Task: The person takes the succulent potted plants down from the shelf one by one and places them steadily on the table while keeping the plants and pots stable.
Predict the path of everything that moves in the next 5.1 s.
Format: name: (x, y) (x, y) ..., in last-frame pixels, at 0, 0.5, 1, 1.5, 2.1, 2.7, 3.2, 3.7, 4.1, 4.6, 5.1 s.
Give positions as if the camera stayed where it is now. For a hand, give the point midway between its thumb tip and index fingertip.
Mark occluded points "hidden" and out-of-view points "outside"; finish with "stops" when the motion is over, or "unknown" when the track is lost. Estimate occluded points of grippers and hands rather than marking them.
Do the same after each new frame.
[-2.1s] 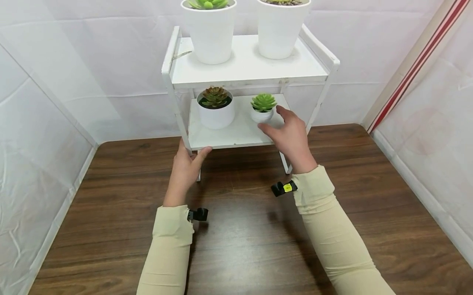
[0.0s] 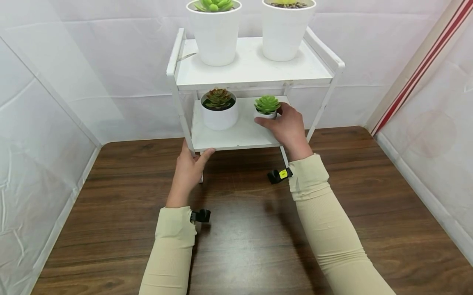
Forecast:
small green succulent in white pot: (267, 108) (266, 109) (266, 110) (267, 112) (268, 114) (267, 120) (270, 123) (272, 126) (276, 127) (280, 130) (283, 133)
right hand: (267, 115) (267, 115) (267, 117) (267, 120) (268, 123) (267, 125) (269, 128) (272, 131) (275, 132) (278, 136) (281, 139)

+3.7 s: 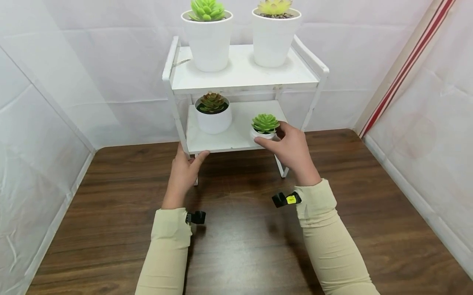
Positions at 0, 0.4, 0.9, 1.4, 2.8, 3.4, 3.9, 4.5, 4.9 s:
small green succulent in white pot: (264, 128) (267, 129) (272, 132) (275, 135) (285, 143) (290, 144) (297, 144) (304, 143) (306, 142)
right hand: (264, 133) (267, 134) (270, 137) (273, 140) (283, 146) (288, 147) (293, 147) (299, 147) (301, 146)

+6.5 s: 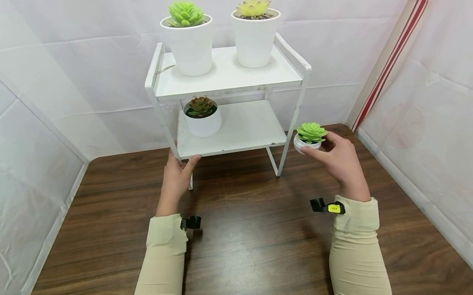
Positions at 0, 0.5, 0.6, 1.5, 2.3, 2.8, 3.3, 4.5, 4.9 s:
small green succulent in white pot: (310, 138) (310, 138) (309, 138) (309, 139) (304, 141) (301, 145) (299, 147) (294, 154) (295, 154)
right hand: (306, 141) (306, 141) (306, 141) (305, 142) (302, 143) (299, 147) (298, 149) (293, 155) (295, 156)

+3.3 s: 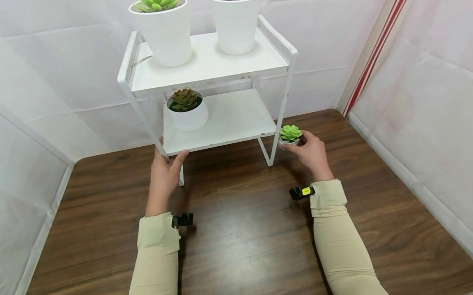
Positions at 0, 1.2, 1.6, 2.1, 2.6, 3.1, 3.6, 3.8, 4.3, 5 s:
small green succulent in white pot: (290, 137) (286, 144) stops

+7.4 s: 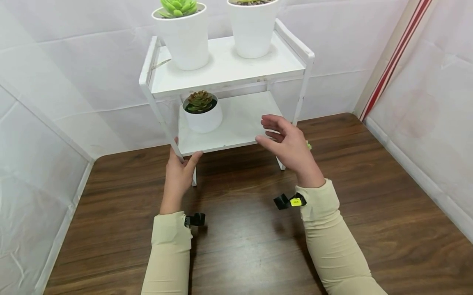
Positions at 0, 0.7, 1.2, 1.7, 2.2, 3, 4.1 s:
right hand: (261, 129) (252, 127) (248, 123) (244, 119) (238, 116) (229, 113) (217, 110)

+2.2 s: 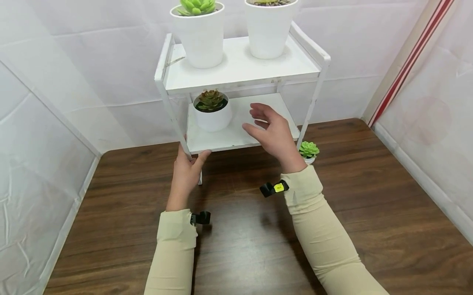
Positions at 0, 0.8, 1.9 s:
right hand: (249, 116) (239, 113) (227, 110)

